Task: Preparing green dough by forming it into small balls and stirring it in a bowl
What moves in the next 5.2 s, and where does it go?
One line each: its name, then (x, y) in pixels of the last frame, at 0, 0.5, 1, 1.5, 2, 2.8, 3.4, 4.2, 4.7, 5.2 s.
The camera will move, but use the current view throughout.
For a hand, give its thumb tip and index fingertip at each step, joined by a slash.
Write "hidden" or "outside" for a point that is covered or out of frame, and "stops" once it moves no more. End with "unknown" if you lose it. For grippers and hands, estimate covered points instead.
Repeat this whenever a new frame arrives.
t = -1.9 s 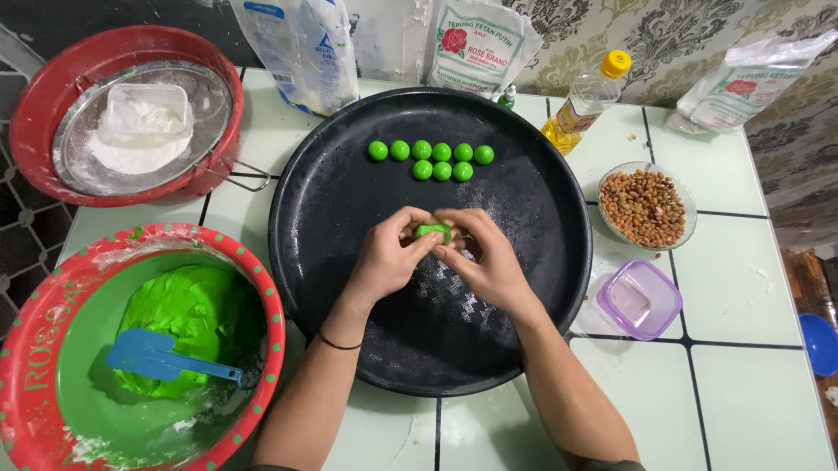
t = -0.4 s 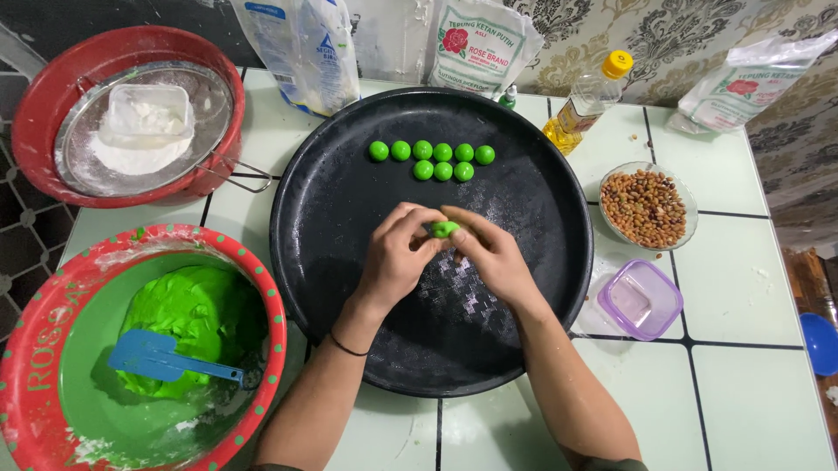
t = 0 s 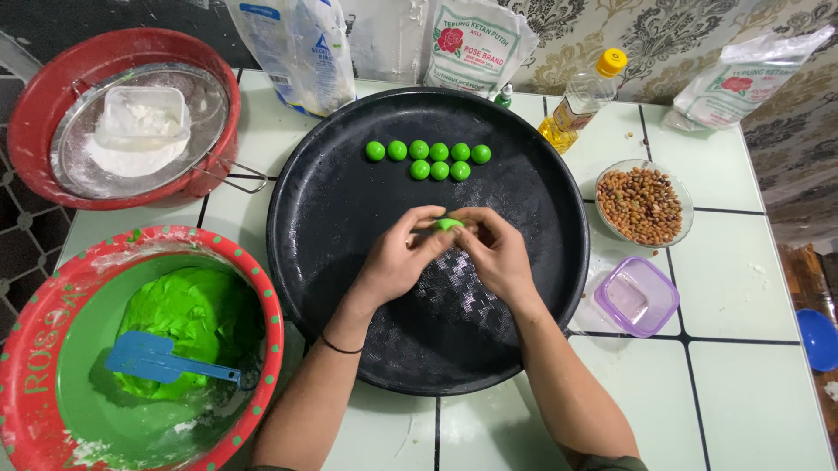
small piece of green dough: (448, 225) (436, 230) (453, 234) (444, 231) (449, 235) (461, 231) (453, 238) (451, 227) (446, 233) (469, 236)
left hand: (449, 240)/(446, 217) (440, 233)/(440, 231) (444, 238)/(448, 232) (444, 240)/(443, 220) (440, 231)/(441, 224) (449, 247)/(454, 230) (455, 250)/(456, 219) (443, 232)/(447, 227) (444, 233)/(443, 218) (452, 251)/(458, 239)
right hand: (455, 230)/(454, 214) (441, 239)/(442, 218) (472, 219)/(473, 208) (452, 241)/(440, 230) (449, 243)/(445, 225) (477, 219)/(475, 202) (456, 247)/(451, 225) (460, 237)/(457, 217) (449, 244)/(446, 218) (488, 223)/(489, 207)

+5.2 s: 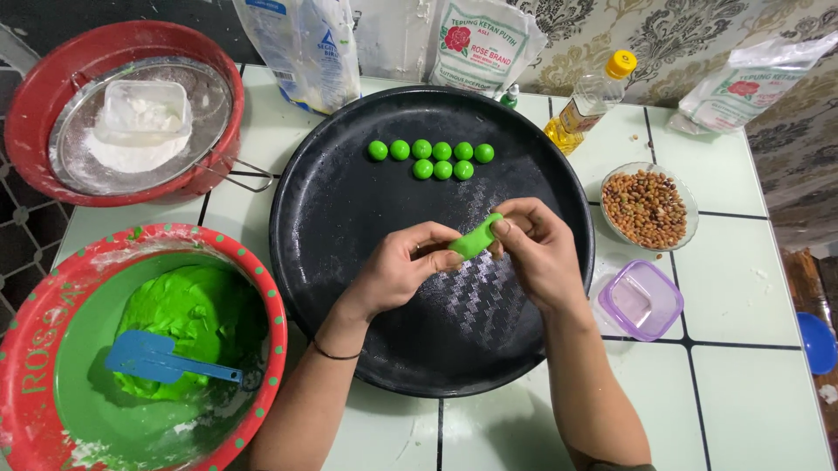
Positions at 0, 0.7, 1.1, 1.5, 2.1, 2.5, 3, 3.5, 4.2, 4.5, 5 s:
small piece of green dough: (475, 238) (460, 234) (450, 237) (458, 233) (450, 223) (468, 235) (462, 229) (461, 216) (447, 215) (454, 215) (445, 223)
left hand: (459, 253)/(465, 241) (457, 247)/(455, 232) (450, 233)/(446, 223) (454, 233)/(453, 222) (449, 236)/(451, 209) (463, 246)/(465, 218) (464, 249)/(461, 210) (460, 252)/(457, 204) (451, 242)/(448, 202) (444, 231)/(446, 196) (446, 226)/(444, 212)
right hand: (495, 225)/(496, 209) (468, 244)/(468, 219) (449, 252)/(451, 218) (474, 232)/(466, 215) (623, 296)/(625, 297) (594, 284)/(593, 247) (466, 275)/(467, 224) (466, 278)/(467, 227) (460, 272)/(462, 219) (473, 236)/(478, 187) (453, 235)/(452, 221)

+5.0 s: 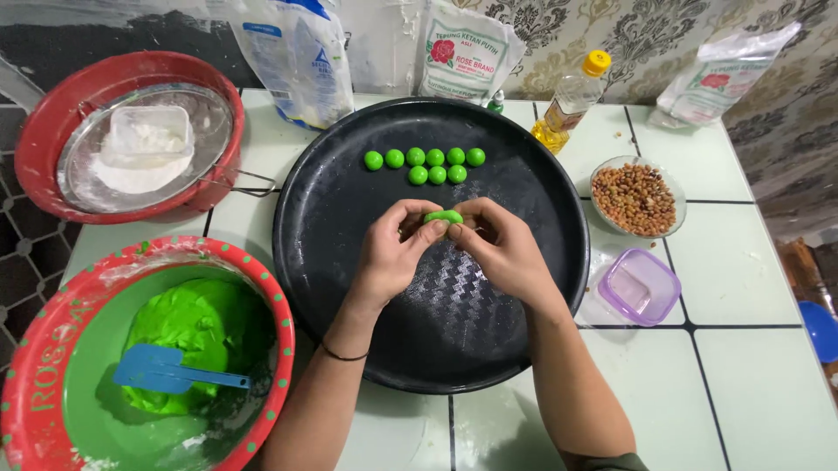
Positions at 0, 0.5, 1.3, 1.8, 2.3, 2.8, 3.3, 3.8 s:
small piece of green dough: (444, 217) (463, 226) (451, 222) (461, 223) (457, 236) (479, 231) (469, 233) (458, 228)
left hand: (444, 220)/(442, 207) (455, 231)/(452, 217) (453, 228)/(443, 212) (463, 237)/(457, 216) (459, 231)/(454, 226) (469, 250)/(469, 232) (477, 254)/(471, 210) (454, 231)/(449, 217)
right hand: (452, 228)/(450, 216) (480, 212)/(473, 205) (458, 242)/(450, 211) (469, 229)/(464, 207) (469, 237)/(464, 219) (506, 208)/(498, 197) (487, 217)/(474, 237) (467, 235)/(458, 213)

